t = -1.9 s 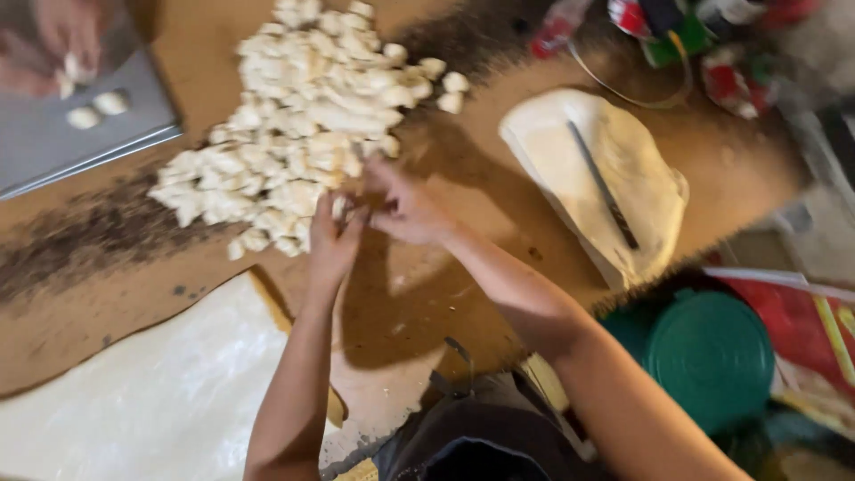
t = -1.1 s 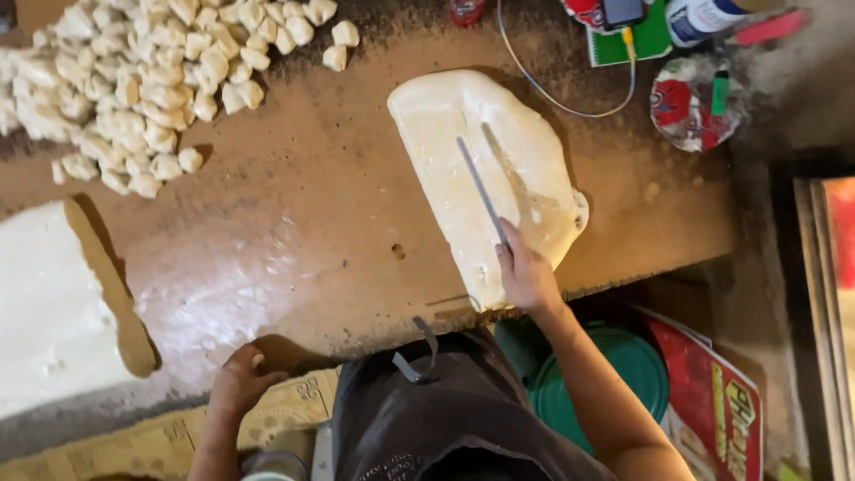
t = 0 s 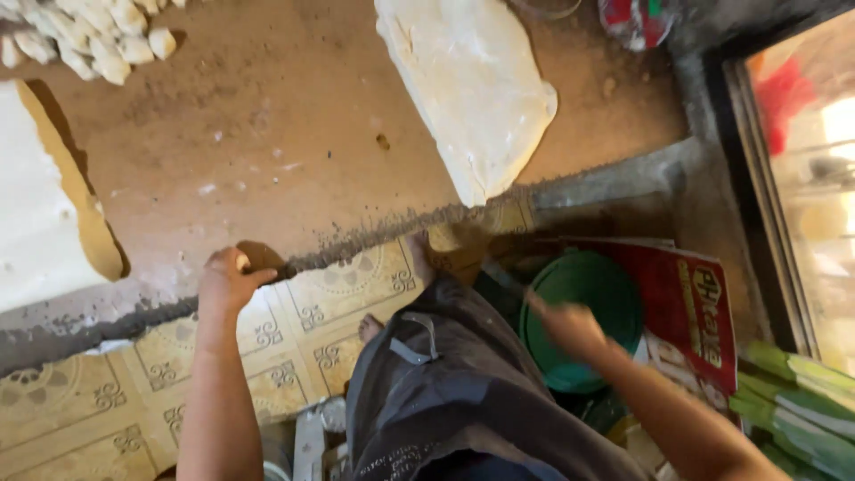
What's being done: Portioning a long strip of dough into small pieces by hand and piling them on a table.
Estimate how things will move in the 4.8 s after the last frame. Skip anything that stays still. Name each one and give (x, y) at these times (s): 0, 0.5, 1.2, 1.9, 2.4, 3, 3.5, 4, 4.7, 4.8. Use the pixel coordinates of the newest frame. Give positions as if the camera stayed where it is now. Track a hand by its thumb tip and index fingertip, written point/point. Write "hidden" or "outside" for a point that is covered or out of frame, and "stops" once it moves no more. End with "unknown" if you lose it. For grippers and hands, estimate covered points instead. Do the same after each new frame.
long thin knife: (513, 285) outside (522, 267) (455, 60) (529, 243) (432, 76) stops
long dough strip: hidden (425, 107) (425, 107) (425, 107) (425, 107) (417, 134) (475, 118) (174, 196) (127, 219) (137, 218)
small dough scrap: (242, 262) (242, 272) (237, 265) (233, 267) (273, 241) hidden hidden hidden hidden hidden
left hand: (274, 275)/(246, 265) (277, 284)/(247, 277) (272, 278)/(242, 269) (269, 277)/(235, 262) (308, 250)/(279, 238) (428, 163)/(419, 147) (437, 129)/(445, 126) (271, 221)/(263, 177) (225, 172)/(199, 148) (240, 175)/(208, 151)
right hand: (551, 310)/(526, 275) (412, 55)/(404, 5) (563, 310)/(537, 273) (478, 122)/(452, 79) (545, 294)/(538, 259) (355, 44)/(361, 30) (480, 52)/(523, 18) (276, 152)/(291, 156) (204, 164)/(167, 133) (212, 168)/(188, 145)

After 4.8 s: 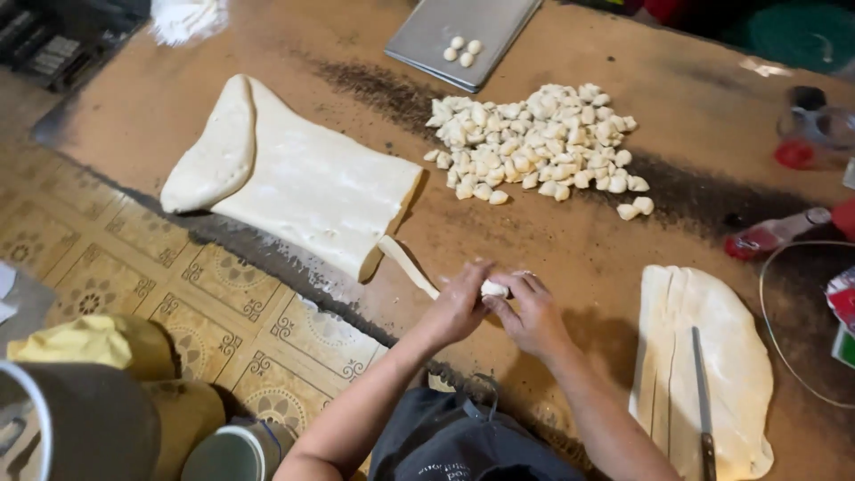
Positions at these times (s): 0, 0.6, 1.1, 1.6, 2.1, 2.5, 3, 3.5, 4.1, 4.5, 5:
long dough strip: (422, 281) (420, 278) (423, 284) (425, 283) (417, 268) (429, 283) (428, 282) (418, 273) (416, 272) (414, 263) (417, 265)
left hand: (492, 306)/(490, 282) (477, 294)/(484, 284) (464, 302)/(488, 256) (491, 304)/(487, 312) (478, 274)/(494, 246) (496, 320)/(500, 316) (494, 306)/(491, 309) (487, 275)/(490, 275) (480, 291)/(487, 275) (465, 289)/(482, 254) (472, 298)/(481, 291)
right hand: (489, 298)/(491, 279) (470, 283)/(476, 264) (481, 293)/(488, 272) (477, 290)/(488, 282) (475, 272)/(474, 265) (504, 290)/(516, 278) (493, 273)/(506, 278) (485, 265)/(488, 262) (473, 284)/(473, 276) (472, 280)/(487, 252) (483, 268)/(501, 253)

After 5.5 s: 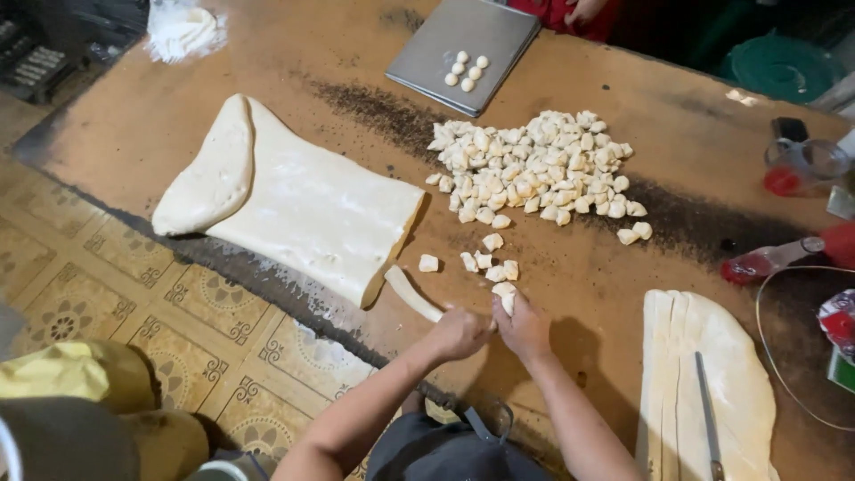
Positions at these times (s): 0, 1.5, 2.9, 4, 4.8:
long dough strip: (425, 307) (459, 336) (482, 300) (492, 299) hidden
left hand: (496, 336)/(494, 337) (473, 333)/(486, 301) (478, 323)/(499, 281) (498, 327)/(505, 313) (419, 283)/(411, 248)
right hand: (494, 299)/(505, 296) (482, 320)/(494, 295) (469, 315)/(472, 302) (498, 325)/(512, 296) (477, 303)/(508, 273)

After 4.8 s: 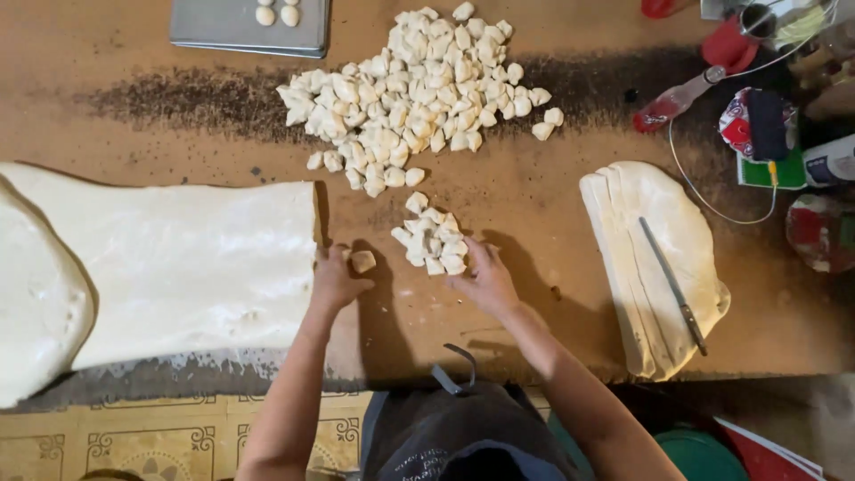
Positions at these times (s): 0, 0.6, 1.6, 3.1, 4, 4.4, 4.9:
long dough strip: (616, 277) (616, 277) (654, 341) (446, 333) (407, 310) (477, 314) (465, 318)
left hand: (375, 290)/(346, 255) (468, 241)/(456, 220) (582, 334)/(608, 314) (527, 311)/(526, 287) (477, 292)/(491, 281) (497, 313)/(504, 282) (491, 326)/(502, 322)
right hand: (445, 286)/(462, 238) (442, 190)/(446, 197) (790, 366)/(808, 361) (564, 342)/(576, 305) (507, 310)/(518, 303) (518, 310)/(531, 273) (520, 301)/(517, 294)

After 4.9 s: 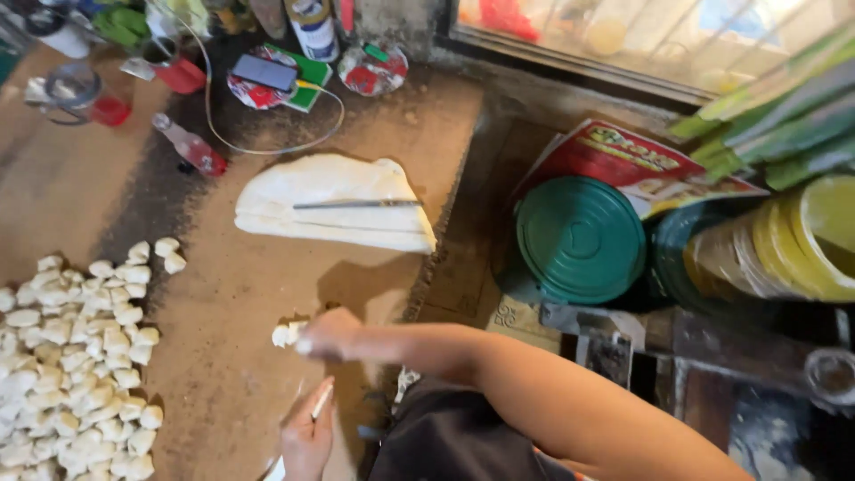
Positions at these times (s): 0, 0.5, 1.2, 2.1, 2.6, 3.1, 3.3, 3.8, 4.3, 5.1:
long dough strip: (315, 412) (277, 454) (305, 414) (311, 442) (297, 444) (284, 446) (281, 458) (287, 467) (293, 475) outside
left hand: (321, 397)/(323, 383) (291, 389)/(288, 388) (311, 407)/(311, 409) (294, 425)/(256, 395) unknown
right hand: (310, 359)/(305, 357) (268, 395)/(267, 374) (287, 380)/(282, 372) (288, 432)/(264, 409) (302, 386)/(281, 373) (256, 416)/(269, 398) (254, 466)/(239, 434) (274, 435)/(256, 410) (263, 437)/(271, 422) outside

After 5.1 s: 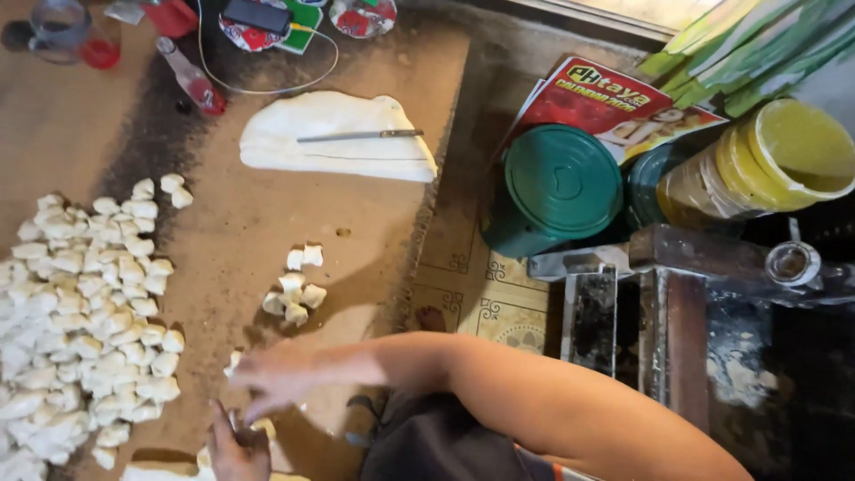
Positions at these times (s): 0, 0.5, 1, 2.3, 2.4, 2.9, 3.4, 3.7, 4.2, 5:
long dough strip: (258, 436) (295, 411) (315, 394) (290, 386) (317, 391) (287, 401) (273, 382) (325, 370) hidden hidden
left hand: (265, 434)/(224, 414) (301, 398)/(302, 385) (299, 378)/(295, 380) (259, 385)/(263, 385) (299, 383)/(298, 381) (272, 381)/(268, 384) (265, 373)/(256, 363) (324, 358)/(322, 353) (299, 364)/(294, 369) (321, 386)/(323, 386)
right hand: (254, 431)/(231, 397) (300, 363)/(272, 347) (271, 375)/(277, 358) (274, 376)/(272, 356) (296, 347)/(297, 334) (258, 394)/(254, 373) (281, 395)/(279, 384) (296, 325)/(300, 314) (283, 363)/(288, 355) (271, 349)/(276, 331)

